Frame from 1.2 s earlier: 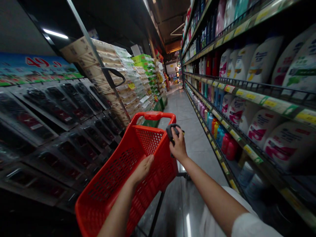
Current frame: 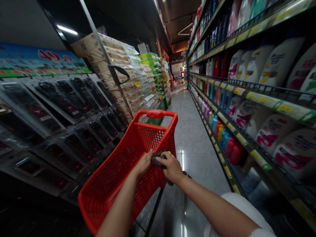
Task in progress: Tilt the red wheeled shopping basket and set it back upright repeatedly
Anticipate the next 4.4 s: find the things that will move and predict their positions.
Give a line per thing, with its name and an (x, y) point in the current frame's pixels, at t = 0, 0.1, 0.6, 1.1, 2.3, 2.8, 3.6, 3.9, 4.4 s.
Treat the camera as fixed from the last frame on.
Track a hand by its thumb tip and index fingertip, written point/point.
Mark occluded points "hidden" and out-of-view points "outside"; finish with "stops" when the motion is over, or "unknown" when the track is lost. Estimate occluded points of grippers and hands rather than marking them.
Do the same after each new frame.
red wheeled shopping basket: (132, 168) (132, 167) (134, 166) (134, 163) (137, 160) (137, 157) (137, 157) (137, 157) (134, 161)
gray and yellow cleaning cloth: (160, 159) (166, 153) (176, 154) (174, 159) hidden (168, 146) (166, 158) (168, 137) (161, 148)
left hand: (155, 149)/(161, 158) (155, 149)/(161, 157) (157, 150)/(165, 155) (156, 149)/(163, 154) (159, 146)/(166, 151) (158, 144)/(162, 153) unknown
right hand: (167, 164)/(157, 156) (171, 160)/(162, 151) (174, 157)/(175, 145) (172, 155)/(173, 146) unknown

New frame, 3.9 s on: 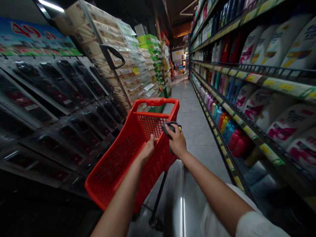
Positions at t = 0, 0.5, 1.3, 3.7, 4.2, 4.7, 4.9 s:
red wheeled shopping basket: (137, 151) (134, 155) (136, 154) (142, 156) (141, 154) stops
gray and yellow cleaning cloth: (171, 130) (163, 141) (169, 139) hidden hidden hidden (172, 141)
left hand: (153, 134)/(166, 140) (141, 147)/(160, 154) (141, 148)/(159, 153) (166, 145)/(166, 153) (165, 142)/(164, 150) (166, 139)/(171, 145) (167, 137)/(172, 143)
right hand: (173, 138)/(166, 125) (165, 150)/(156, 141) (169, 146)/(163, 137) unknown

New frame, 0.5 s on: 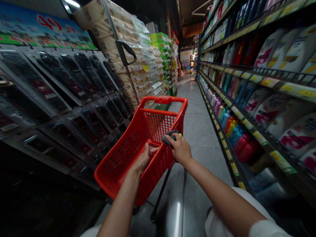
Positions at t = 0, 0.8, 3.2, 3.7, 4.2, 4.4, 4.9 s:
red wheeled shopping basket: (143, 148) (145, 148) (151, 150) (150, 148) (151, 146) stops
gray and yellow cleaning cloth: (171, 138) (177, 136) hidden hidden hidden (178, 139) (175, 147)
left hand: (150, 141)/(167, 150) (150, 142)/(166, 149) (175, 142)/(174, 149) (175, 138)/(171, 147) (176, 135)/(178, 143) (177, 134)/(180, 140) (176, 132)/(177, 139)
right hand: (172, 147)/(164, 137) (176, 143)/(171, 134) unknown

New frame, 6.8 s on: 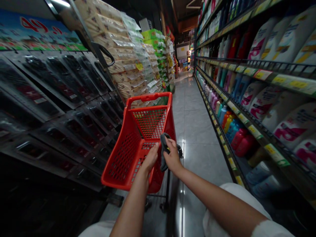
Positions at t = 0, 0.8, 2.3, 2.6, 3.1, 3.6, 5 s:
gray and yellow cleaning cloth: (165, 149) (156, 169) (164, 145) (160, 165) (166, 150) (163, 145) hidden
left hand: (160, 141)/(164, 142) (149, 142)/(163, 141) unknown
right hand: (165, 153)/(162, 138) (163, 184)/(148, 171) (166, 148)/(161, 136) (161, 178)/(153, 164) (166, 157)/(165, 144) (163, 150)/(163, 138) unknown

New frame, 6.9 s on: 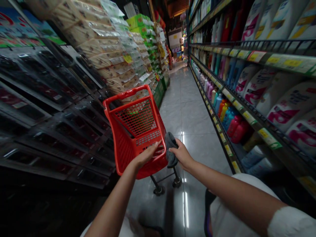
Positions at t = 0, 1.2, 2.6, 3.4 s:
gray and yellow cleaning cloth: (171, 149) (167, 140) (171, 147) (174, 153)
left hand: (160, 140)/(166, 142) (157, 144)/(158, 150) (154, 151)/(152, 157) (158, 152)/(155, 159)

